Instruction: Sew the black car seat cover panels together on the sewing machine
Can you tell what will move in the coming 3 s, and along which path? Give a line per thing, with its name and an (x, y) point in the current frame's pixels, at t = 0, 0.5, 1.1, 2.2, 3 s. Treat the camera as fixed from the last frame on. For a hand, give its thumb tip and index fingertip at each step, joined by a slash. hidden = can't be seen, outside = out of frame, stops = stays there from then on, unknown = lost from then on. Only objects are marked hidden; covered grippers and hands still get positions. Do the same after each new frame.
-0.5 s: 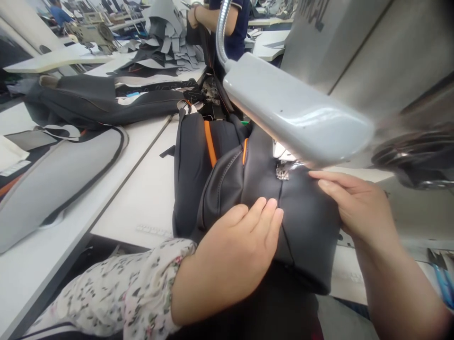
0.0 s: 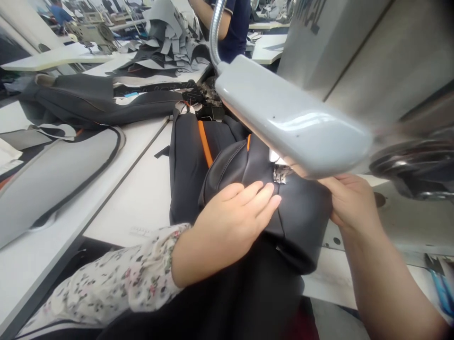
black car seat cover with orange stripe: (248, 184) (241, 218) (235, 219) (233, 233) (238, 221)
left hand: (256, 215)/(279, 199) (262, 190)/(283, 198) (235, 192)/(261, 197) (251, 221)/(269, 216) (259, 206)/(274, 209)

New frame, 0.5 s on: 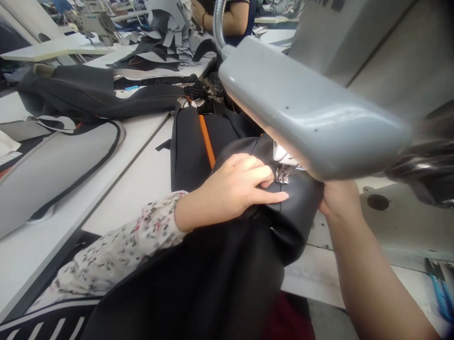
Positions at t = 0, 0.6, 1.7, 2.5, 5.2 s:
black car seat cover with orange stripe: (241, 217) (235, 219) (233, 232) (238, 220) (247, 188)
left hand: (264, 190)/(285, 198) (237, 191)/(263, 197) (252, 221)/(271, 217) (261, 206)/(275, 209) (276, 230)/(274, 234)

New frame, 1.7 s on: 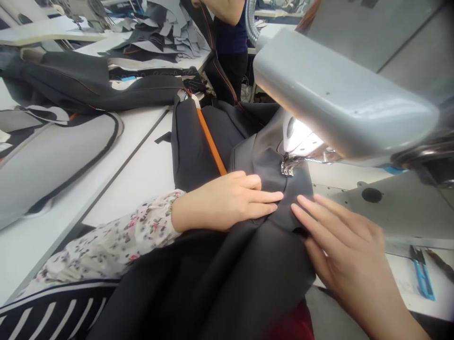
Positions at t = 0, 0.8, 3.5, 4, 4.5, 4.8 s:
black car seat cover with orange stripe: (241, 222) (245, 211) (255, 180) (250, 173) (242, 174) (243, 177)
left hand: (260, 211)/(277, 207) (269, 196)/(282, 200) (284, 218)/(280, 223) (288, 199)/(284, 207) (261, 203)/(278, 211) (283, 233)/(294, 230)
right hand: (311, 229)/(294, 209) (318, 191)/(300, 177) unknown

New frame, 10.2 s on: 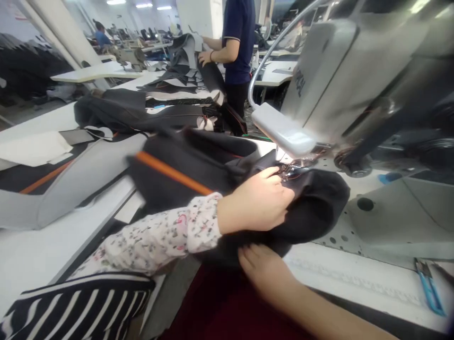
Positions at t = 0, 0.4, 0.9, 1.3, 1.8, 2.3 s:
black car seat cover with orange stripe: (231, 184) (233, 217) (227, 213) (224, 216) (221, 225) (220, 207)
left hand: (285, 205)/(280, 202) (269, 193)/(282, 194) (273, 192)/(280, 196) (277, 193)/(281, 194) (284, 197)/(281, 194) (288, 194)/(288, 191)
right hand: (260, 271)/(247, 258) (299, 218)/(285, 198) (293, 200)/(284, 193) (302, 200)/(287, 185) (303, 194)/(289, 181) (308, 187)/(292, 175)

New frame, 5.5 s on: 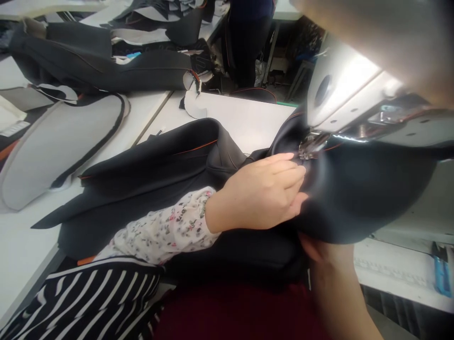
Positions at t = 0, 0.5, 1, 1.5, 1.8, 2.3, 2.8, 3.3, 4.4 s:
black car seat cover with orange stripe: (227, 189) (227, 187) (222, 190) (218, 189) (221, 187) (222, 183) (221, 186) (214, 199) (280, 179)
left hand: (307, 192)/(301, 183) (307, 202)/(306, 184) (293, 190)/(307, 175) (298, 183)/(307, 180) (304, 180)/(315, 177) (303, 184)/(313, 181) (299, 191)/(302, 185) (213, 279)/(217, 245) outside/(291, 7)

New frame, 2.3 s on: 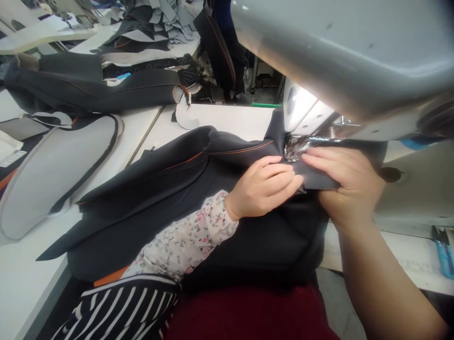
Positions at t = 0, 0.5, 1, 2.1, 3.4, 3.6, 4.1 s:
black car seat cover with orange stripe: (216, 192) (216, 194) (212, 208) (272, 182) (283, 187) (273, 184) (270, 183)
left hand: (293, 184)/(302, 180) (291, 191)/(293, 185) (219, 289)/(220, 254) (272, 18)/(261, 24) (261, 180)/(270, 160) (257, 172)/(275, 160) (255, 177)/(254, 176)
right hand: (322, 171)/(303, 156) (323, 168)/(304, 148) (313, 162)/(304, 143) (294, 191)/(303, 199) (300, 183)/(282, 184) (310, 174)/(293, 173) (285, 188)/(268, 189)

